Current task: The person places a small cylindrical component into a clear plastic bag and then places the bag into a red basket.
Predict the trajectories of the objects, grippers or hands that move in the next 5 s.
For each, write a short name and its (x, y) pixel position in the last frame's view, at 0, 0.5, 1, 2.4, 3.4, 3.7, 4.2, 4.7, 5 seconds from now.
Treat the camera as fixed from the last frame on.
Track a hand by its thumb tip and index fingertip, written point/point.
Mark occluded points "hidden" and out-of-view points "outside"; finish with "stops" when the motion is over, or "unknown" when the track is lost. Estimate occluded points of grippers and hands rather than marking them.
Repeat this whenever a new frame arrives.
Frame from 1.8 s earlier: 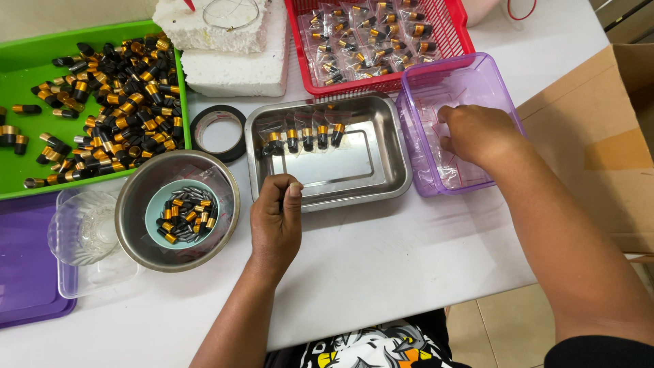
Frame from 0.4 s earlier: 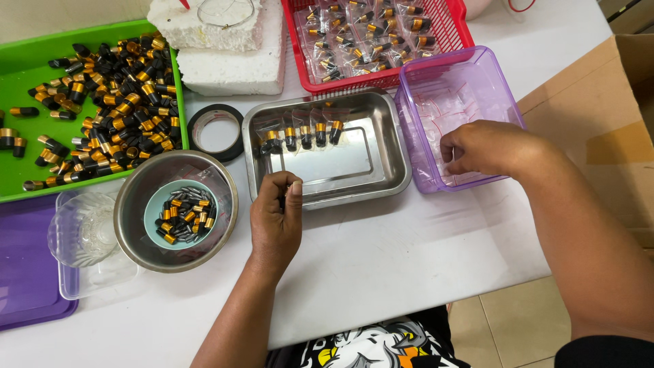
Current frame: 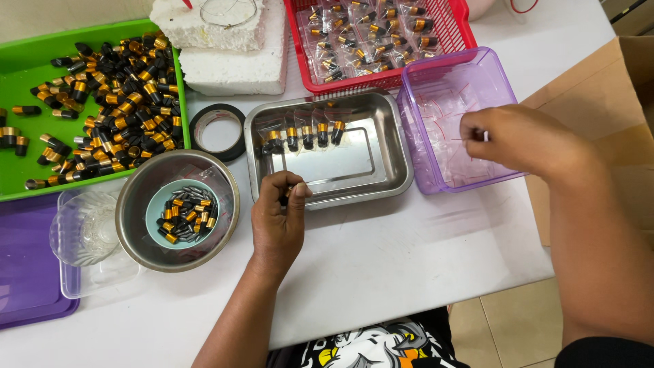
black and gold cylindrical component: (286, 194) (303, 199) (311, 210) (301, 197) (304, 198) (338, 156) (325, 171) (320, 181) (317, 185)
small clear zip bag: (472, 138) (471, 100) (358, 168) (320, 187) (310, 205) (303, 191) (306, 191) (308, 196) (307, 197)
left hand: (299, 187)/(299, 183) (318, 196)/(316, 188) (344, 205)/(310, 205) (333, 198)/(306, 201) (328, 200)/(308, 200) (324, 199)/(291, 174) (326, 197)/(308, 172) (328, 201)/(307, 171) (328, 202)/(303, 172)
right hand: (479, 145)/(483, 153) (477, 92)/(479, 100) (349, 160)/(347, 165) (316, 174)/(313, 158) (308, 199)/(305, 189) (340, 165)/(349, 155) (329, 178)/(335, 168) (324, 186)/(327, 176) (320, 192)/(321, 182)

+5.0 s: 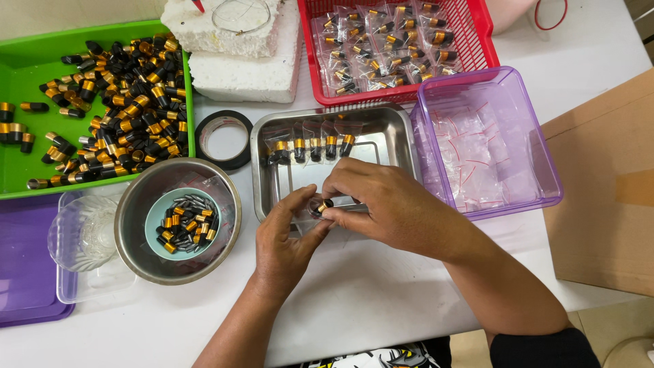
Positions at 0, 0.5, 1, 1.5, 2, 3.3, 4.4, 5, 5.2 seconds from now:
black and gold cylindrical component: (323, 208) (321, 205) (319, 203) (318, 201) (312, 207) (294, 204) (297, 205) (307, 210) (311, 212)
small clear zip bag: (312, 215) (309, 215) (311, 210) (316, 199) (312, 204) (303, 203) (303, 205) (314, 205) (315, 205)
left hand: (333, 222)/(309, 188) (327, 220)/(313, 190) (329, 220)/(312, 189) (323, 212)/(310, 184) (325, 213)/(316, 186) (304, 201)/(301, 194) (312, 206)/(306, 194) (314, 205)/(312, 203) (313, 205)/(311, 203)
right hand: (325, 215)/(327, 203) (320, 226)/(314, 217) (326, 212)/(325, 215) (333, 201)/(327, 195) (328, 203)/(318, 200) (323, 212)/(326, 218) stops

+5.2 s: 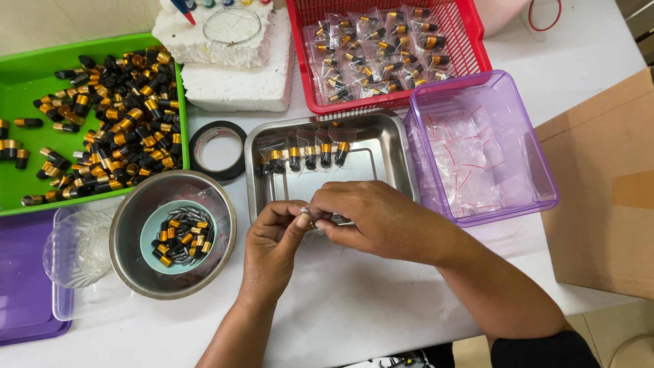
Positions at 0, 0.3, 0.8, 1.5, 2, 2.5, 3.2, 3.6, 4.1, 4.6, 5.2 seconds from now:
small clear zip bag: (309, 215) (308, 216) (309, 216) (309, 217) (308, 218) (308, 220) (311, 223) (309, 226) (302, 224) stops
left hand: (307, 215)/(306, 213) (306, 214)/(305, 214) (306, 215)/(305, 214) (308, 215)/(306, 213) (305, 214)/(303, 216) (310, 224)/(307, 220) (316, 225)/(314, 224) (318, 226)/(317, 224) (311, 222)/(311, 223) stops
right hand: (319, 222)/(320, 226) (319, 224)/(319, 228) (320, 224)/(321, 227) (319, 225)/(320, 228) (321, 225)/(319, 226) (322, 225)/(329, 223) (330, 225)/(335, 223) (330, 226)/(336, 226) (320, 223)/(326, 225) (320, 229)/(324, 231) (326, 230)/(329, 232)

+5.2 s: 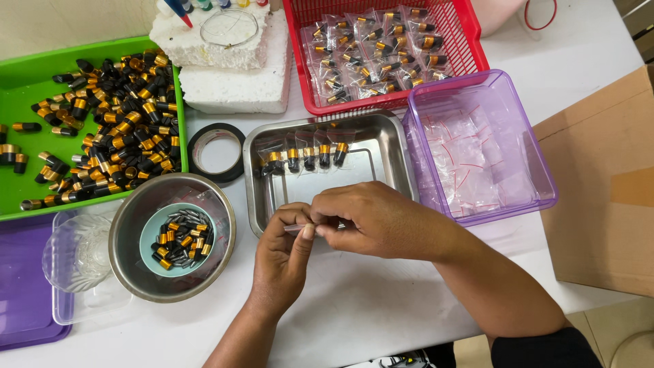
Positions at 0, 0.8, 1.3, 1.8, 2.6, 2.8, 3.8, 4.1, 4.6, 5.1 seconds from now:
black and gold cylindrical component: hidden (314, 239) (318, 241) (315, 227) (294, 209) hidden hidden hidden hidden (398, 87)
small clear zip bag: (302, 229) (307, 235) (313, 236) (311, 222) (282, 208) (284, 207) (374, 41) (394, 67) (397, 77) (393, 84)
left hand: (309, 228)/(310, 228) (302, 235)/(304, 235) (307, 236)/(307, 237) (293, 224)/(295, 226) (283, 211)/(285, 215) (287, 215)/(285, 224) (297, 224)/(298, 223) (298, 223)/(298, 220) (306, 223)/(304, 221) (307, 225)/(304, 222)
right hand: (325, 230)/(328, 232) (333, 238)/(336, 240) (327, 238)/(345, 242) (324, 223)/(331, 228) (296, 224)/(303, 212) (292, 211)/(305, 212) (389, 64)/(393, 63) (410, 73)/(411, 72) (404, 84)/(404, 85) (398, 88)/(403, 87)

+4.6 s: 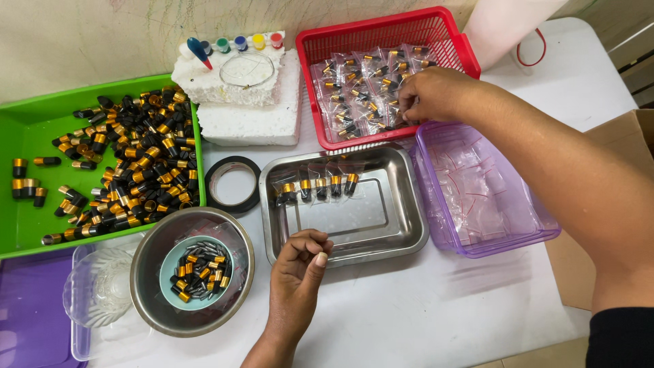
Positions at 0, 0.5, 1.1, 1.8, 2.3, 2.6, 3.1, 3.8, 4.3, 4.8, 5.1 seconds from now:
left hand: (322, 255)/(319, 252) (323, 256)/(319, 253) (324, 256)/(320, 253) (330, 261)/(325, 257) (325, 259)/(321, 257) (313, 254)/(314, 256) (315, 249)/(312, 252) (334, 262)/(332, 263) (234, 292)/(241, 288) (198, 267)/(200, 260) (168, 275)/(179, 267)
right hand: (408, 117)/(408, 117) (402, 121)/(407, 119) (406, 105)/(410, 103) (395, 80)/(396, 86) (336, 268)/(339, 265) (321, 312)/(324, 299) (316, 327)/(320, 328) (319, 338)/(327, 335) (310, 333)/(325, 330) (311, 329)/(321, 328) (312, 324)/(324, 326)

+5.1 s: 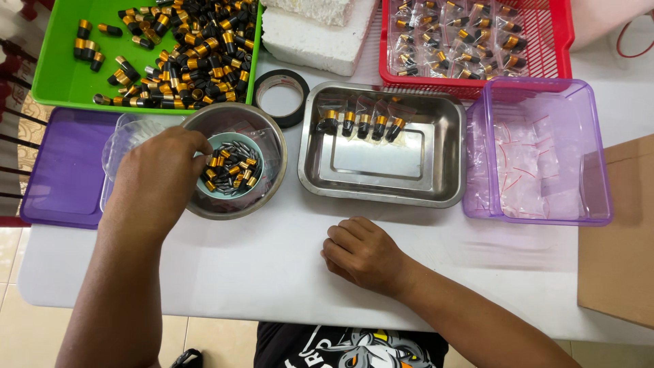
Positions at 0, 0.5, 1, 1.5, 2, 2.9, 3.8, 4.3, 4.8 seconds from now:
black and gold cylindrical component: hidden hidden (208, 149) (343, 160) (354, 174) (352, 174) hidden hidden hidden
left hand: (201, 160)/(210, 159) (194, 180)/(201, 177) (214, 153)/(206, 151) (348, 165)/(349, 154) (352, 179)/(356, 172) (355, 182)/(353, 169) (426, 168)/(428, 116) (424, 174)/(426, 125) (422, 178)/(427, 131)
right hand: (324, 246)/(334, 251) (327, 245)/(341, 251) (330, 242)/(344, 251) (332, 242)/(341, 246) (507, 165)/(503, 164) (526, 120)/(524, 122) (435, 154)/(423, 159) (409, 158)/(400, 166) (409, 158)/(400, 170)

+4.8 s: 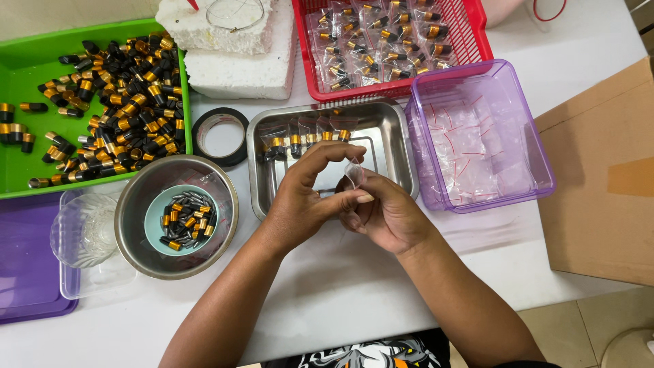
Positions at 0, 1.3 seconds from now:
small clear zip bag: (355, 176) (337, 183)
left hand: (367, 195)/(360, 149) (313, 174)/(315, 160)

